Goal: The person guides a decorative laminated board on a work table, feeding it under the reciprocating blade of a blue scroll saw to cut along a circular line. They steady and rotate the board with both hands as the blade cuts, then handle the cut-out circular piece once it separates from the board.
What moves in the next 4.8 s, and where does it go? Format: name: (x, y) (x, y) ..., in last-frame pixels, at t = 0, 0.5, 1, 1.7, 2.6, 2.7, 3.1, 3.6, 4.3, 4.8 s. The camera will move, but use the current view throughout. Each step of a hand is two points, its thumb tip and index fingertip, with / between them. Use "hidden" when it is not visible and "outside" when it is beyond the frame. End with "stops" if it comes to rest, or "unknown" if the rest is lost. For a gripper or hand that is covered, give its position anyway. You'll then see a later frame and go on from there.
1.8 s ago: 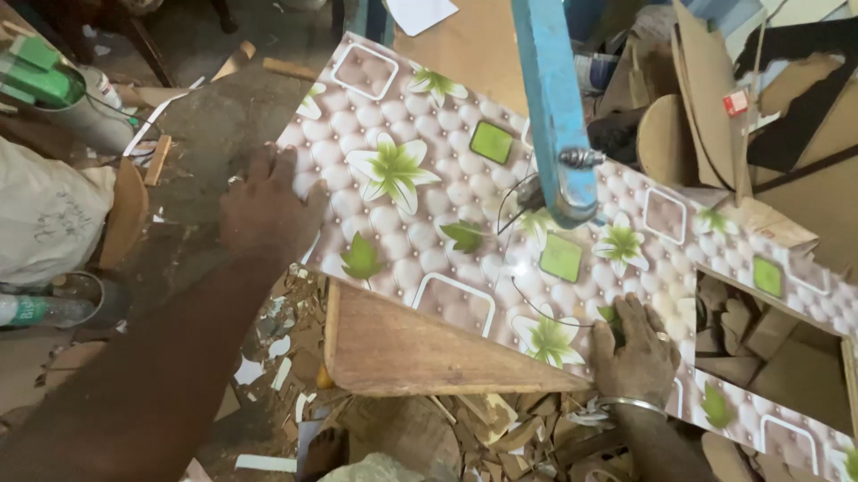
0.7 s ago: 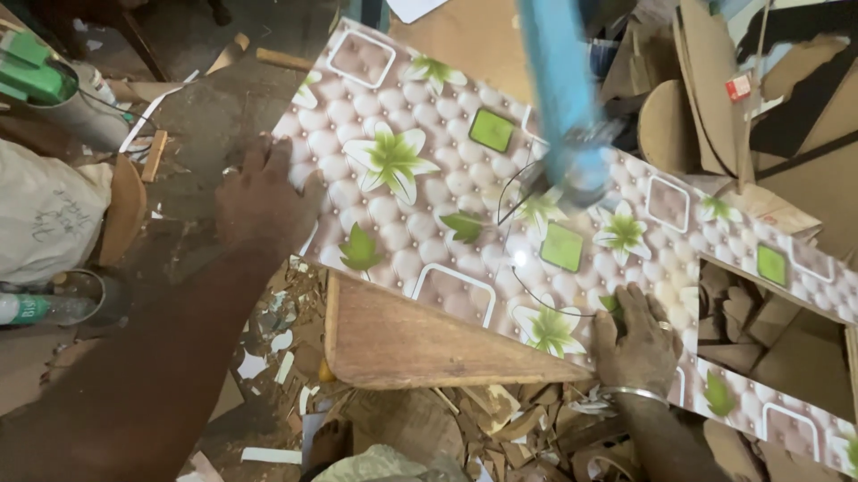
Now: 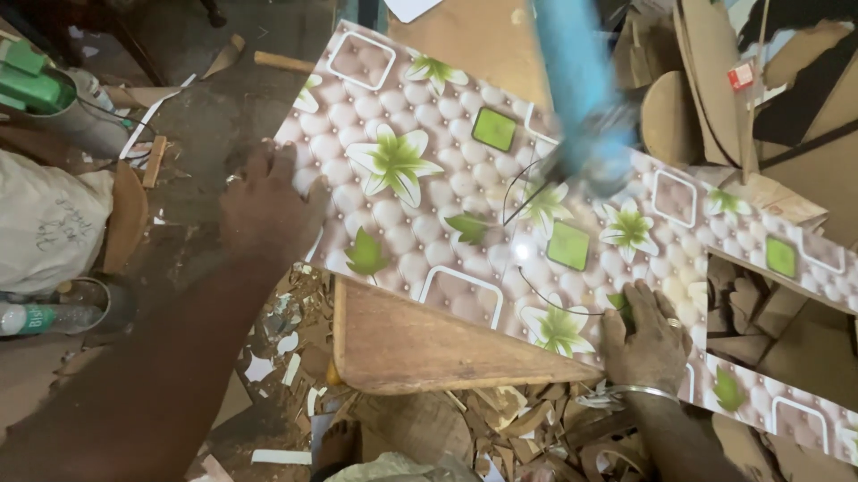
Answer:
left hand: (324, 186)/(287, 149) (316, 193)/(280, 150) (315, 194)/(281, 147) (313, 192)/(279, 146) (309, 187)/(277, 145) (310, 186)/(277, 145) (310, 183)/(275, 142) stops

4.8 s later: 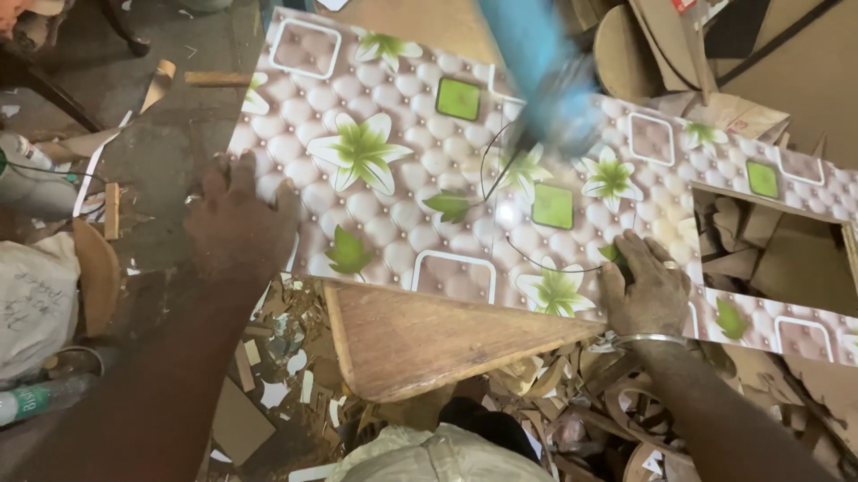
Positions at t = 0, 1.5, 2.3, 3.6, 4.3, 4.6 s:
left hand: (288, 191)/(243, 156) (293, 188)/(250, 156) (294, 186)/(250, 155) (292, 177)/(253, 147) stops

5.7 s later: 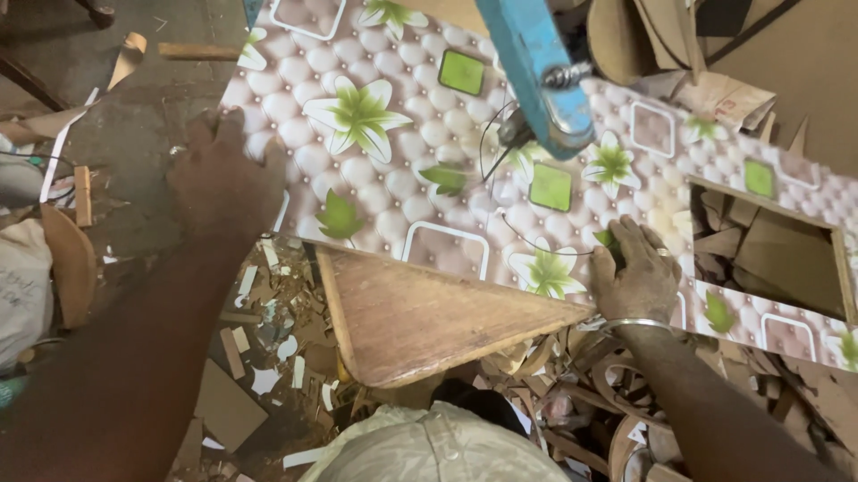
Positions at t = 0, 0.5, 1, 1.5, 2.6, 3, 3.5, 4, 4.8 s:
left hand: (274, 149)/(231, 119) (274, 144)/(233, 112) (272, 147)/(230, 113) (279, 146)/(237, 114) (271, 139)/(224, 105) (271, 136)/(225, 104) (272, 136)/(225, 99) (268, 137)/(220, 103) (273, 132)/(222, 103)

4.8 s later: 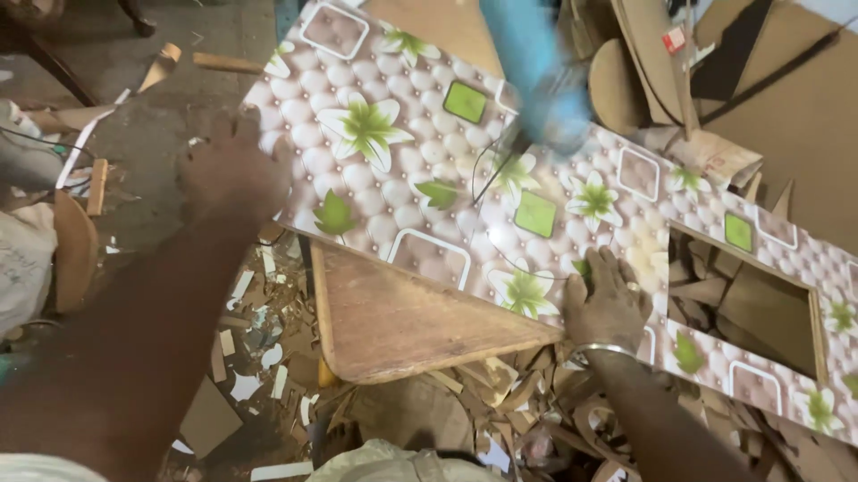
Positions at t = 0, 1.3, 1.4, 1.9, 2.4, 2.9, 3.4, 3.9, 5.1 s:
floral patterned laminated board: (535, 214) (533, 226) (534, 227) (534, 224) (531, 226) (527, 236) (530, 233) (530, 227) (532, 225)
left hand: (285, 145)/(242, 115) (344, 178)/(303, 150) (344, 178)/(302, 149) (347, 174)/(305, 146) (370, 177)/(332, 136) (369, 227)/(330, 179) (369, 220)/(324, 174) stops
right hand: (574, 278)/(593, 251) (614, 327)/(646, 299) (613, 328)/(645, 299) (612, 325)/(644, 295) (611, 324)/(640, 297) (616, 327)/(639, 292) (624, 326)/(648, 289) (627, 317)/(647, 282) (629, 312)/(648, 280)

